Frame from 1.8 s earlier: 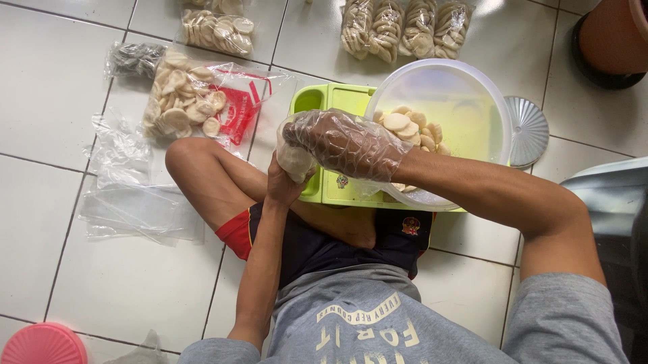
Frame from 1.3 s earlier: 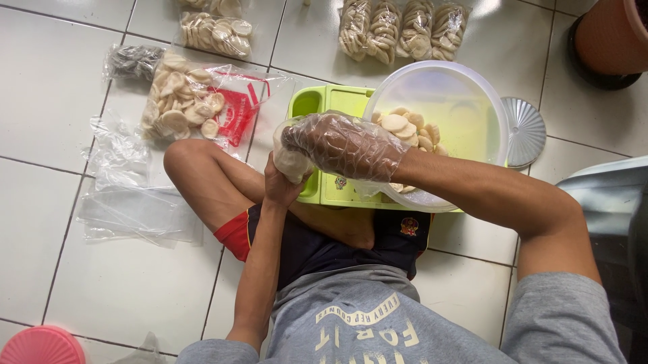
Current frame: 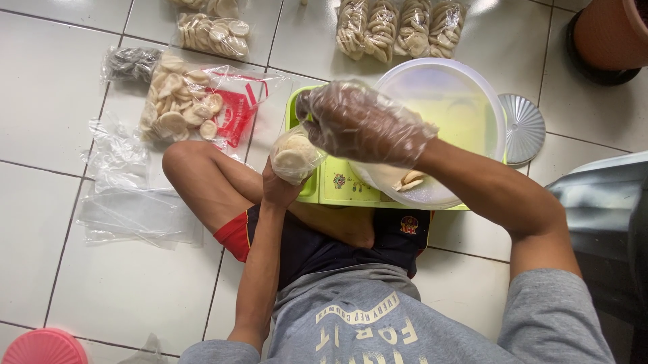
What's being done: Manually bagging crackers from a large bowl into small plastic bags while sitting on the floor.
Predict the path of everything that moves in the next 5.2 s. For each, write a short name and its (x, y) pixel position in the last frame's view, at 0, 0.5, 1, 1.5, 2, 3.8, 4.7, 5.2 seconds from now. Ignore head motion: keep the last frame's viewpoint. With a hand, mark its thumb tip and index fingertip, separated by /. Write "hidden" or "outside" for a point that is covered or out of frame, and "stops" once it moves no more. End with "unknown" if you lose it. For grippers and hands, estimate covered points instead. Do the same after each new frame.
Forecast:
handful of round white crackers: hidden hidden hidden hidden (385, 121) (342, 122) (293, 144) hidden
left hand: (271, 146)/(293, 142) (270, 142)/(292, 136) (274, 143)/(294, 136) (273, 141)/(293, 137) (273, 140)/(293, 135) (303, 169)/(289, 145) (307, 173)/(289, 150) (284, 157)/(291, 151)
right hand: (326, 104)/(318, 104) (397, 129)/(400, 122) (382, 113)/(394, 115) (383, 136)/(392, 117) (398, 122)/(384, 114) (365, 121)/(340, 95) (304, 141)/(297, 134) (308, 143)/(290, 117)

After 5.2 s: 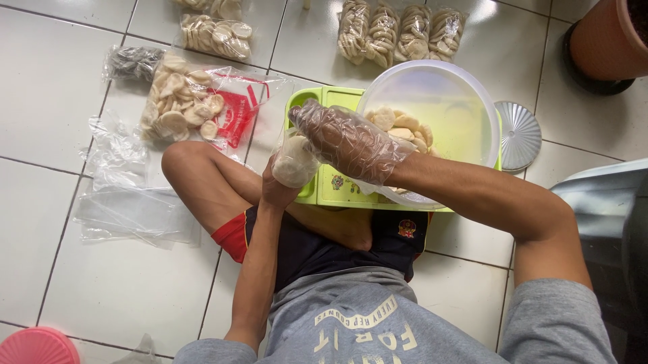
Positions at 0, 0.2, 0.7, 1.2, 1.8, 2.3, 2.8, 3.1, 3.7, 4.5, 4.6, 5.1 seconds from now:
small clear plastic bag of crackers: (294, 161) (295, 161) (294, 155) (291, 155) (292, 155) (293, 157) (293, 156) (293, 151) stops
handful of round white crackers: hidden hidden hidden hidden hidden hidden hidden hidden hidden (397, 139) (399, 124) (342, 128)
left hand: (285, 158)/(292, 152) (305, 175)/(292, 153) (273, 149)/(290, 141) (273, 149)/(288, 146) (274, 147)/(289, 143) (275, 147)/(291, 140) (275, 142)/(292, 136) (275, 141)/(291, 138) (272, 144)/(288, 137) (273, 143)/(289, 137) (273, 143)/(289, 137) (276, 149)/(292, 136)
right hand: (312, 144)/(295, 118) (301, 135)/(297, 107) (307, 134)/(291, 103) (311, 136)/(294, 120) (308, 135)/(302, 129) (312, 140)/(307, 138) (315, 141)/(317, 143) (306, 122)/(291, 115) (404, 114)/(416, 120) (403, 118)/(389, 103) (411, 115)/(393, 98) (339, 129)/(321, 117)

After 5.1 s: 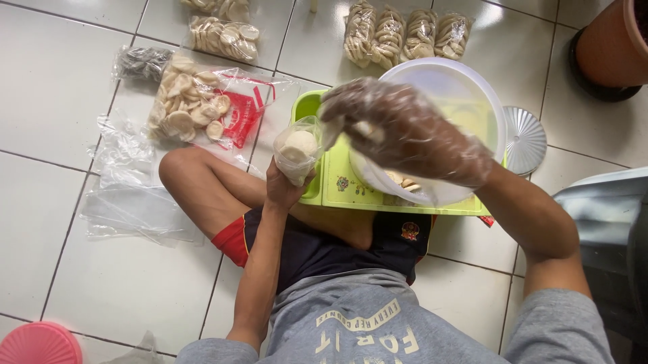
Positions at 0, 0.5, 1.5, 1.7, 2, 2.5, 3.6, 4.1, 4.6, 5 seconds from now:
small clear plastic bag of crackers: (298, 151) (292, 159) (290, 161) (288, 160) (289, 162) (288, 162) (314, 231) (315, 223) (300, 217) (291, 217)
left hand: (282, 151)/(298, 139) (278, 147)/(292, 143) (277, 147)/(293, 144) (278, 148)/(293, 145) (277, 147)/(293, 144) (275, 147)/(291, 144) (303, 211)/(310, 190) (325, 259)/(315, 248) (304, 253)/(297, 256) (308, 248)/(290, 260)
right hand: (346, 131)/(329, 120) (312, 146)/(295, 134) (311, 148)/(304, 138) (313, 156)/(287, 145) (309, 159)/(292, 152) (304, 157)/(295, 152) (336, 232)/(337, 228) (327, 243)/(330, 234) (306, 256)/(305, 240) (302, 273)/(290, 261)

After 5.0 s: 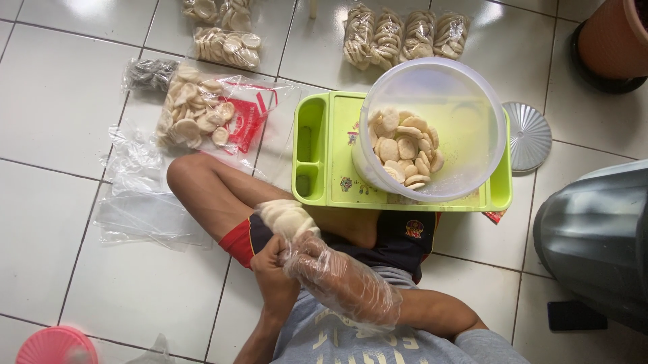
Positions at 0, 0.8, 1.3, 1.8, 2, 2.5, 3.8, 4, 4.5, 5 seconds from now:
small clear plastic bag of crackers: (289, 222) (290, 208) (292, 203) (298, 213) (307, 216) (297, 205) (310, 222) (312, 221) (310, 227) (309, 167)
left hand: (308, 252)/(289, 264) (267, 221)/(264, 238) (270, 219)/(273, 215) (270, 215)/(268, 203) (282, 208)/(285, 200) (273, 190)/(280, 180) (283, 218)/(310, 197) (280, 221)/(309, 201) (265, 188)/(277, 177) (291, 187)/(317, 169)
right hand: (300, 277)/(287, 266) (314, 208)/(314, 201) (318, 210)/(310, 207) (329, 217)/(318, 200) (334, 211)/(318, 203) (317, 215)/(326, 216) (329, 261)/(329, 243) (326, 248)/(321, 235) (319, 239)/(325, 237) (317, 181)/(313, 173)

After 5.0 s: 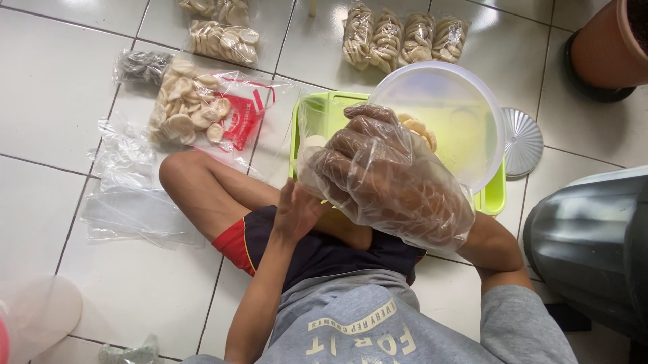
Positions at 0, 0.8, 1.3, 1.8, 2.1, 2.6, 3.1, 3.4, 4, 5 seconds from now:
handful of round white crackers: hidden hidden hidden (405, 106) (352, 134) hidden hidden hidden hidden hidden
left hand: (290, 180)/(316, 163) (292, 148)/(314, 143) (284, 143)/(305, 143) (287, 146)/(306, 143) (308, 168)/(302, 145) (287, 145)/(309, 141) (286, 143)/(308, 139) (285, 145)/(304, 143) (283, 146)/(303, 140) (283, 152)/(303, 144)
right hand: (322, 173)/(319, 164) (402, 126)/(406, 117) (408, 124)/(409, 136) (403, 101)/(421, 106) (360, 130)/(369, 113) (347, 138)/(323, 135) (361, 152)/(335, 132) (309, 152)/(323, 100) (318, 131)/(321, 99) (312, 148)/(319, 144)

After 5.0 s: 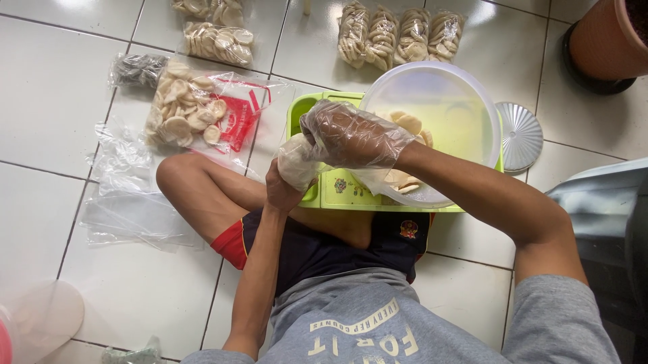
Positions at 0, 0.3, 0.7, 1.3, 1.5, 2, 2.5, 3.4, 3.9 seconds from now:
small clear plastic bag of crackers: (299, 162) (297, 163) (297, 161) (298, 165) (297, 166) (295, 166) (297, 163) (278, 162) (291, 152)
left hand: (281, 155)/(301, 146) (280, 158)/(304, 152) (303, 174)/(295, 151) (291, 165)/(299, 150) (280, 162)/(292, 153) (277, 159)/(294, 157) (277, 158)/(296, 147) (272, 157)/(288, 152) (279, 152)/(292, 144)
right hand: (310, 149)/(316, 145) (312, 152)/(314, 146) (309, 152)/(318, 149) (313, 150)/(315, 156) (311, 149)/(313, 153) (308, 154)/(309, 153) (307, 137)/(312, 133) (278, 147)/(295, 126) (325, 122)/(317, 115)

